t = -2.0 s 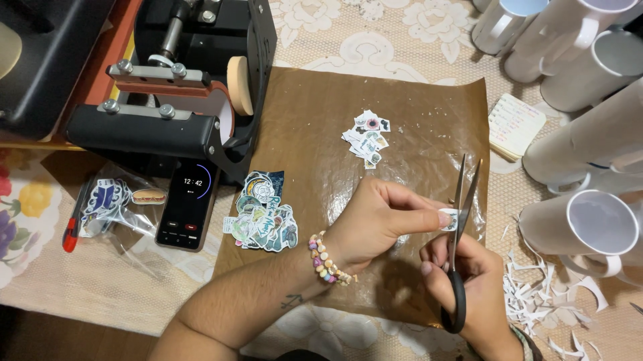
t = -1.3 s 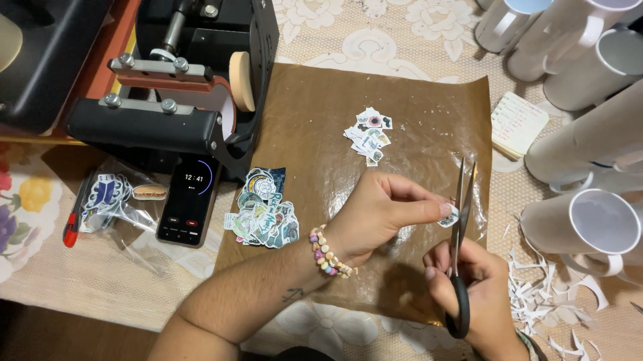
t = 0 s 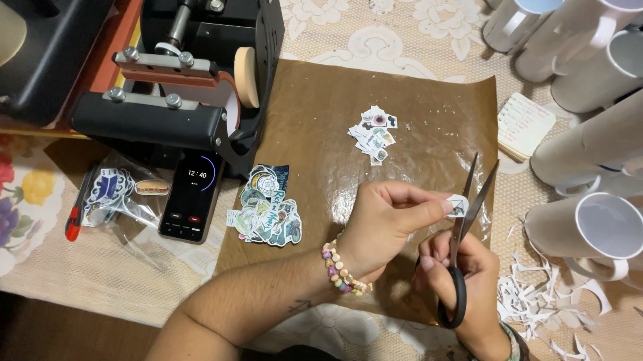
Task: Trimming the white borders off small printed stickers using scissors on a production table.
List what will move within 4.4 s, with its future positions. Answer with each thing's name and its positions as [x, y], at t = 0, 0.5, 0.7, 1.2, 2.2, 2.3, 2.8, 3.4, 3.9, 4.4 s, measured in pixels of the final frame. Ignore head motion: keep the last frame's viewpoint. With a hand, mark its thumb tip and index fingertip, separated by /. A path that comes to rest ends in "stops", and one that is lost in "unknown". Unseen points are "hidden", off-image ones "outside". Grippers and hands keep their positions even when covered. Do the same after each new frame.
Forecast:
black-handled scissors: [457, 247] [457, 247] [456, 247] [457, 250] [465, 248] [465, 248] [463, 251] [466, 267] [466, 273] [454, 237]
small pale green and white sticker: [457, 206] [456, 206] [456, 206] [455, 211] [465, 218] [465, 219] [461, 219] [453, 235] [448, 238] [453, 203]
left hand: [447, 205]/[447, 203] [447, 204]/[446, 202] [447, 203]/[445, 201] [449, 206]/[449, 205] [456, 220]/[458, 214] [459, 220]/[460, 213] [457, 220]/[457, 215] [446, 234]/[450, 229] [448, 237]/[446, 237] [449, 202]/[449, 192]
right hand: [421, 257]/[443, 269] [425, 259]/[443, 270] [425, 262]/[444, 272] [425, 264]/[442, 274] [433, 260]/[452, 272] [433, 259]/[453, 271] [432, 264]/[451, 274] [439, 287]/[457, 294] [441, 295]/[461, 303] [420, 252]/[438, 262]

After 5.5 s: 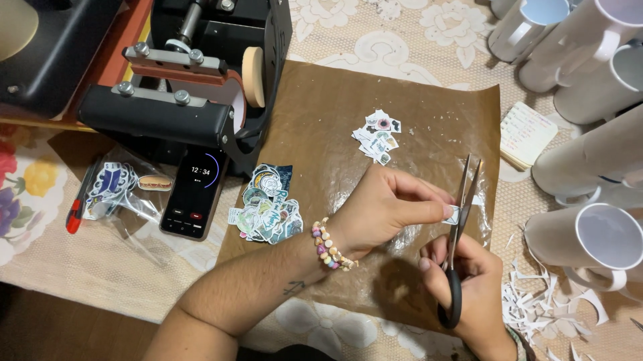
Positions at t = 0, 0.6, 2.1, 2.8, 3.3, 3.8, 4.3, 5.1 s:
black-handled scissors: [454, 245] [461, 246] [471, 278] [449, 227] [466, 229] [462, 228] [459, 229] [512, 180]
small pale green and white sticker: [451, 215] [454, 216] [351, 228] hidden hidden hidden hidden hidden
small white sticker with a black figure: [396, 126] [396, 126] [396, 126] [396, 126] [405, 120] [415, 114] [426, 107] [447, 177]
left hand: [450, 215]/[449, 209] [451, 216]/[455, 209] [357, 243]/[356, 220] [365, 197]/[340, 212] [396, 139]/[398, 125] [379, 120]/[392, 121] [417, 110]/[421, 102] [439, 175]/[437, 174]
right hand: [421, 259]/[440, 270] [429, 257]/[445, 268] [452, 298]/[455, 267] [417, 229]/[423, 210] [426, 235]/[435, 219] [425, 234]/[432, 218] [421, 235]/[429, 217] [460, 186]/[485, 178]

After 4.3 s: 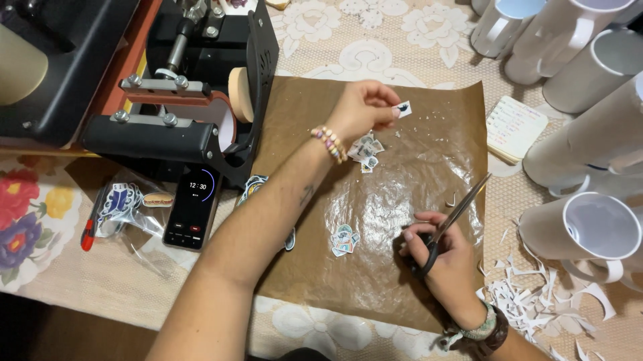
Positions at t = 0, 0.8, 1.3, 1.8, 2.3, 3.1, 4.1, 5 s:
black-handled scissors: [443, 227] [470, 174] [469, 172] [486, 167] [478, 169] [455, 174] [453, 175] [405, 206]
small white sticker with a black figure: [403, 109] [406, 176] [410, 181] [415, 173] [417, 176] [403, 181] [396, 171] [391, 167]
left hand: [396, 113]/[399, 105] [401, 174]/[400, 174] [413, 185]/[412, 178] [406, 175]/[411, 175] [404, 173]/[411, 179] [402, 170]/[400, 172] [401, 172]/[396, 178] [394, 169]/[394, 176]
right hand: [406, 235]/[415, 217] [423, 183]/[446, 174] [423, 184]/[447, 180] [444, 176]/[465, 173] [432, 184]/[455, 175] [411, 194]/[435, 183] [411, 194]/[431, 191] [369, 224]/[388, 233]

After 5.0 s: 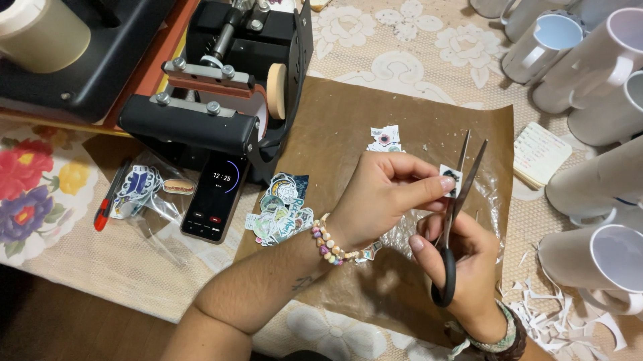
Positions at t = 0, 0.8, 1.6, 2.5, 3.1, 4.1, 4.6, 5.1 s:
black-handled scissors: [451, 221] [453, 220] [449, 216] [446, 214] [451, 216] [458, 263] [469, 241] [471, 241]
small white sticker with a black figure: [450, 182] [454, 185] [447, 181] [445, 180] [449, 189] [440, 226] [466, 204] [467, 212]
left hand: [451, 184]/[448, 190] [456, 188]/[450, 209] [450, 184]/[448, 198] [446, 183]/[444, 187] [454, 194]/[444, 216] [439, 233]/[435, 229] [462, 205]/[463, 200] [466, 212]/[470, 208]
right hand: [412, 235]/[430, 246] [415, 232]/[436, 245] [411, 233]/[432, 247] [410, 233]/[429, 245] [417, 232]/[435, 242] [434, 284]/[455, 294] [433, 255]/[453, 266] [436, 257]/[455, 265]

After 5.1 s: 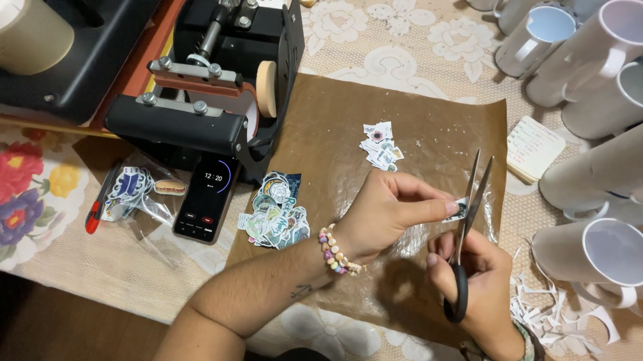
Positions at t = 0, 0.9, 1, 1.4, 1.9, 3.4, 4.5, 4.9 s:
black-handled scissors: [462, 239] [467, 252] [467, 252] [465, 256] [469, 242] [460, 241] [455, 265] [463, 242]
small white sticker with a black figure: [457, 210] [457, 224] [457, 224] [455, 225] [462, 204] [452, 203] [442, 226] [458, 205]
left hand: [455, 210]/[460, 206] [455, 223]/[454, 217] [455, 223]/[454, 217] [455, 219]/[453, 215] [461, 214]/[464, 203] [451, 209]/[448, 203] [441, 230]/[438, 226] [452, 209]/[452, 201]
right hand: [428, 255]/[446, 263] [435, 272]/[453, 277] [436, 272]/[453, 277] [439, 274]/[456, 283] [436, 259]/[454, 269] [429, 258]/[448, 268] [434, 285]/[449, 292] [432, 259]/[451, 271]

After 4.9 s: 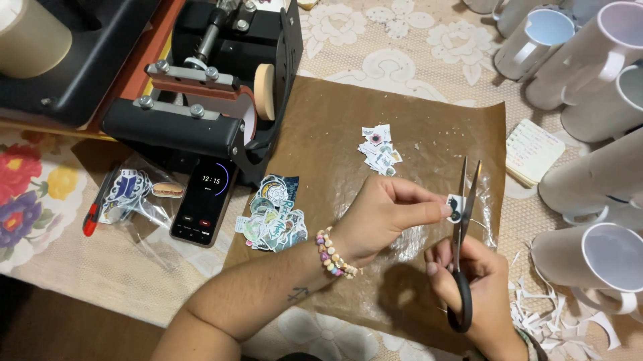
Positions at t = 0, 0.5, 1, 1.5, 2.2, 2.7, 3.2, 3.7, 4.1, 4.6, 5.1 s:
black-handled scissors: [459, 246] [458, 252] [459, 267] [457, 268] [461, 259] [458, 260] [461, 258] [462, 258] [466, 264] stops
small white sticker with a black figure: [454, 209] [452, 219] [448, 233] [446, 239] [452, 229] [448, 234] [455, 231] [457, 231] [458, 236] [455, 235] [452, 243]
left hand: [448, 213]/[448, 204] [447, 223]/[445, 219] [440, 236]/[443, 232] [440, 239]/[440, 240] [444, 231]/[447, 228] [439, 233]/[442, 235] [446, 230]/[450, 226] [452, 234]/[453, 227] [452, 236]/[454, 231] [449, 231]/[452, 226] [445, 241]/[449, 238]
right hand: [428, 263]/[447, 275] [428, 269]/[451, 279] [435, 289]/[452, 295] [434, 292]/[453, 296] [433, 283]/[455, 284] [432, 284]/[452, 287] [430, 276]/[455, 284] [432, 276]/[452, 285] [437, 282]/[454, 291] [439, 285]/[454, 292] [434, 283]/[453, 288]

